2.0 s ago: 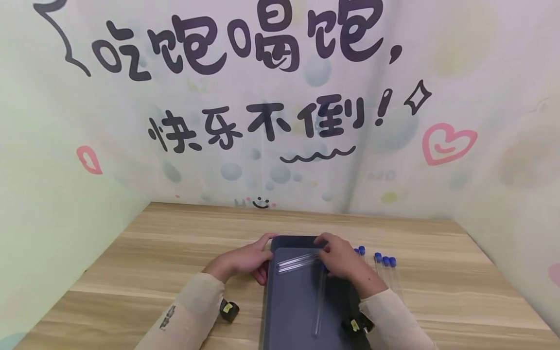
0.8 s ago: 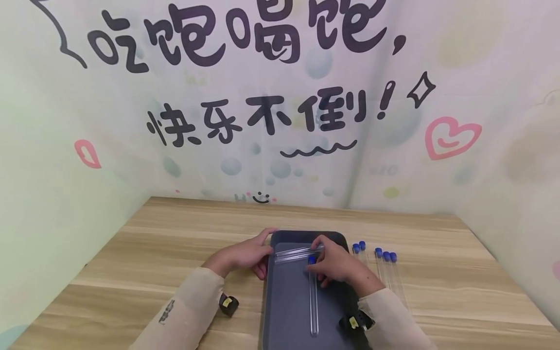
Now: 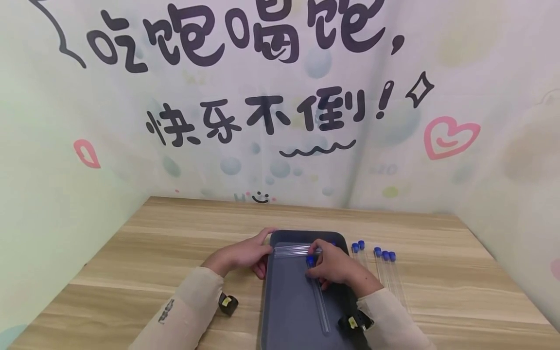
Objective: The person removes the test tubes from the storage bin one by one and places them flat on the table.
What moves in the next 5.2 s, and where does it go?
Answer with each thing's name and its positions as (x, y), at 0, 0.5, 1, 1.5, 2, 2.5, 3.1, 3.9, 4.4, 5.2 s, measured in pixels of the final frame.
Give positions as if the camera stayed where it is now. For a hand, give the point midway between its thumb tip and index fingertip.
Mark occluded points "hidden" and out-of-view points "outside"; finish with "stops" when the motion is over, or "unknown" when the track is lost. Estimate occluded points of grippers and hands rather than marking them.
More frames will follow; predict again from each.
clear test tube with blue cap: (318, 295) (318, 295) (318, 293) (320, 284) (339, 275) (373, 273) (396, 278) (411, 279) (407, 284) (404, 286)
right hand: (307, 265) (307, 265) (306, 262) (309, 251) (331, 239) (362, 238) (386, 241) (402, 247) (400, 253) (398, 256)

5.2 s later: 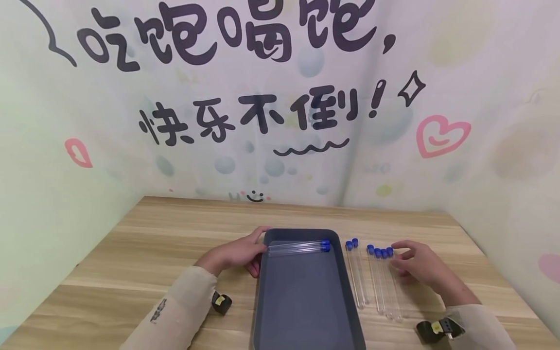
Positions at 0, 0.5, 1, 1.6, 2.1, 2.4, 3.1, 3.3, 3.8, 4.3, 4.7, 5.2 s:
clear test tube with blue cap: (299, 250) (299, 250) (299, 250) (299, 250) (299, 250) (299, 250) (299, 250) (299, 250) (299, 250) (298, 250) (298, 254) (293, 263)
right hand: (391, 254) (393, 252) (393, 247) (380, 242) (350, 231) (335, 224) (301, 229) (298, 232) (295, 239) (295, 248) (293, 252) (288, 259)

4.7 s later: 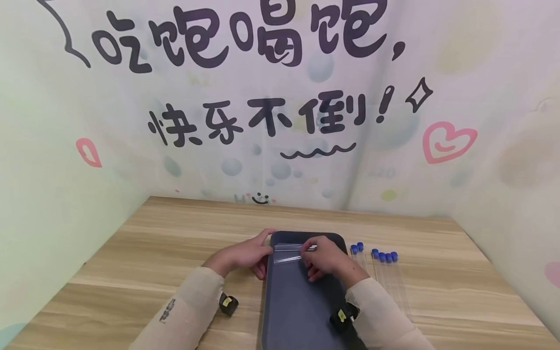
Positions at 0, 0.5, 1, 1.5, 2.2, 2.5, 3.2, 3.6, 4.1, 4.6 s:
clear test tube with blue cap: (304, 257) (299, 265) (300, 263) (299, 271) (302, 269) (302, 267) (303, 263) (314, 256) (337, 255) (367, 253)
right hand: (299, 255) (295, 261) (299, 260) (297, 264) (296, 264) (296, 261) (299, 254) (310, 246) (332, 245) (360, 242)

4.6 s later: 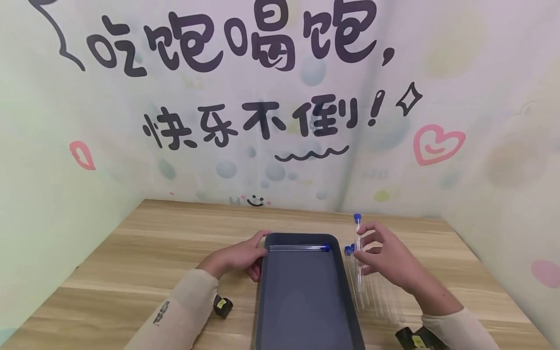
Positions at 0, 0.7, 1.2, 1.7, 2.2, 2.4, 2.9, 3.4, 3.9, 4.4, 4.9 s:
clear test tube with blue cap: (360, 253) (385, 259) (399, 265) (402, 271) (404, 276) (404, 276) stops
right hand: (353, 242) (380, 250) (393, 254) (396, 260) (397, 264) (397, 265) (397, 268) (397, 269) (399, 262) (392, 252) (371, 237)

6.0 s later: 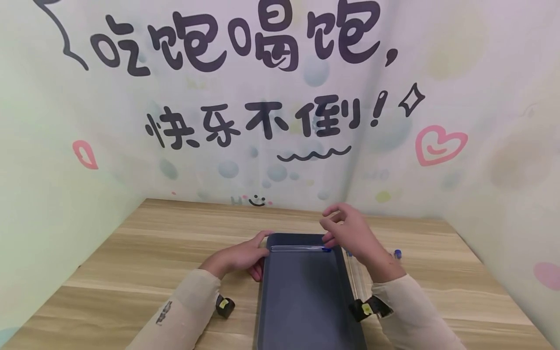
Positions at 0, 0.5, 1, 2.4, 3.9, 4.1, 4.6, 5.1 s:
clear test tube with blue cap: (301, 249) (301, 249) (301, 249) (296, 261) (300, 267) (300, 268) (300, 269) (306, 260)
right hand: (321, 218) (304, 223) (297, 235) (294, 255) (294, 263) (294, 264) (295, 264) (302, 257)

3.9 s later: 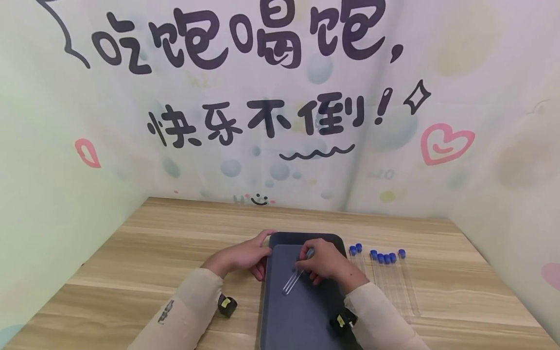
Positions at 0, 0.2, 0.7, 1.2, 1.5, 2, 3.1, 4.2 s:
clear test tube with blue cap: (302, 267) (302, 268) (302, 269) (309, 260) (315, 255) (337, 248) (392, 252) (411, 261)
right hand: (297, 263) (296, 264) (297, 264) (304, 257) (311, 252) (334, 244) (387, 250) (409, 252)

